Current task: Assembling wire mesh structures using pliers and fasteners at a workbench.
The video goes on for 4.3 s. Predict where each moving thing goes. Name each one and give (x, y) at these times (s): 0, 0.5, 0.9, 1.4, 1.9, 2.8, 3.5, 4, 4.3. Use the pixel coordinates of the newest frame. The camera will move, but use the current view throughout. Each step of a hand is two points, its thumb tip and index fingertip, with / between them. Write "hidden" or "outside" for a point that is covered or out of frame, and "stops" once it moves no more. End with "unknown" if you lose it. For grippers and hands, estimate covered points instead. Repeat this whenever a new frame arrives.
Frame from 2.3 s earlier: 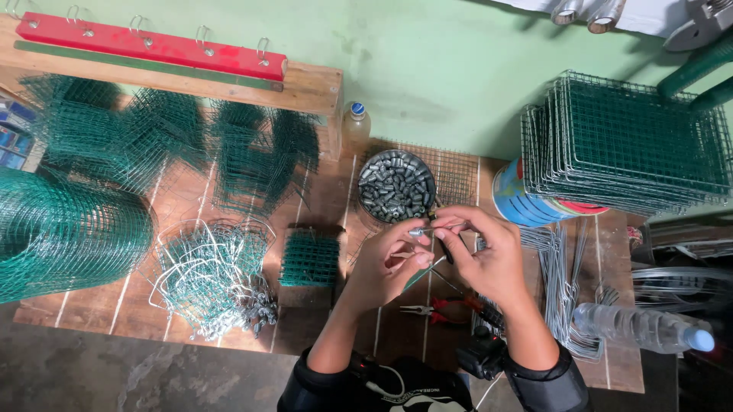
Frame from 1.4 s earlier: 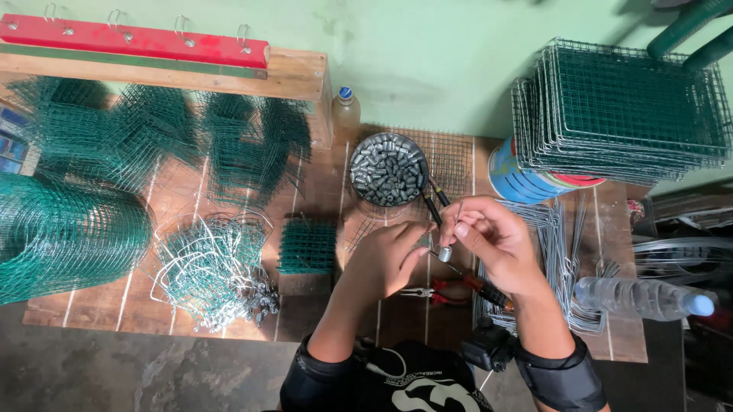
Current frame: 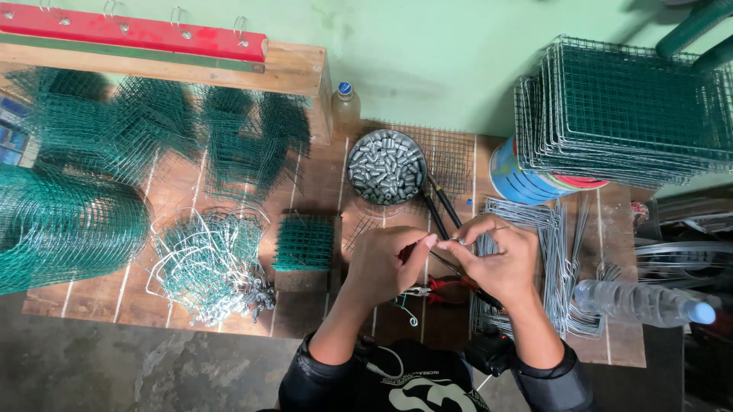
bent wire with green mesh piece: (405, 293) (412, 294) (407, 293) (405, 301) (441, 306) (447, 299) (412, 228) (407, 232) (397, 234)
small silver metal weight: (456, 241) (458, 242) (458, 244) (465, 249) (494, 255) (496, 258) (469, 260) (477, 257) hidden
left hand: (433, 240)/(420, 252) (433, 239)/(426, 249) (433, 236)/(429, 240) (435, 245)/(439, 239) (461, 258)/(462, 248) (476, 258)/(479, 249) (479, 279)/(489, 229) (485, 271)/(494, 225) (473, 269)/(491, 225)
right hand: (444, 241)/(471, 243) (441, 243)/(469, 243) (446, 238)/(472, 253) (450, 251)/(455, 242) (480, 260)/(483, 248) (499, 251)/(502, 246) (475, 252)/(472, 251) (482, 248)/(483, 245) (475, 252)/(481, 248)

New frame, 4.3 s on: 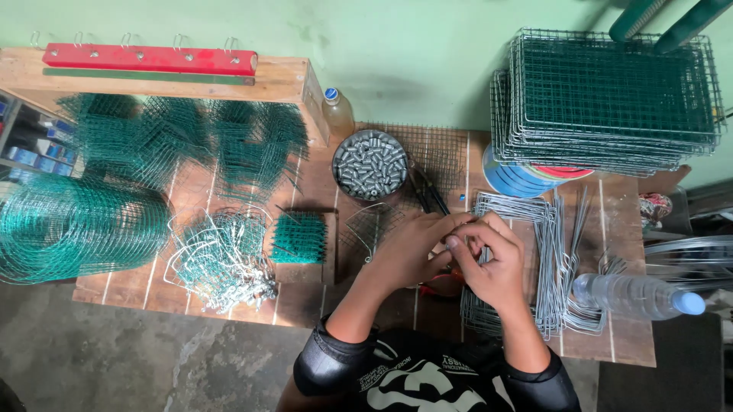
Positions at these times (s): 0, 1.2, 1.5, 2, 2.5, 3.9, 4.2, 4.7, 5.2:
bent wire with green mesh piece: (376, 224) (373, 183) (370, 142) (389, 206) (378, 214) stops
screwdriver with orange and black handle: (462, 276) (462, 276) (457, 273) (467, 267) (509, 258) (537, 262) (535, 261) (533, 267) (532, 266)
left hand: (452, 257)/(467, 213) (424, 188)/(433, 164) (411, 145)/(421, 122) (417, 222)/(423, 213) (424, 244)/(432, 240) (423, 256)/(427, 248) (422, 260)/(423, 253) (422, 263)/(426, 256) (426, 263)/(431, 253)
right hand: (452, 240)/(456, 236) (467, 234)/(468, 227) (465, 288)/(472, 273) (468, 279)/(477, 263) (507, 274)/(508, 247) (532, 268)/(551, 246) (530, 269)/(550, 247) (526, 268)/(544, 250) (523, 275)/(541, 251)

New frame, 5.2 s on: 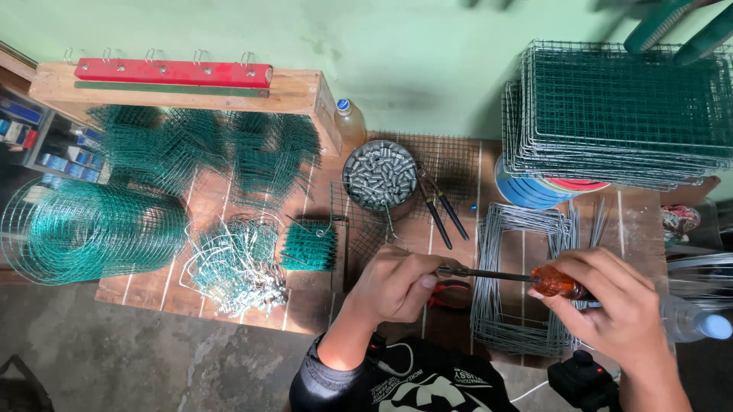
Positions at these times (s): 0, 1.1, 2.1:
screwdriver with orange and black handle: (545, 280) (554, 281) (540, 306)
left hand: (436, 274)/(441, 263) (439, 271)/(445, 260) (441, 282)/(444, 279)
right hand: (537, 289)/(556, 264) (550, 278)/(564, 257) (553, 325)/(544, 282)

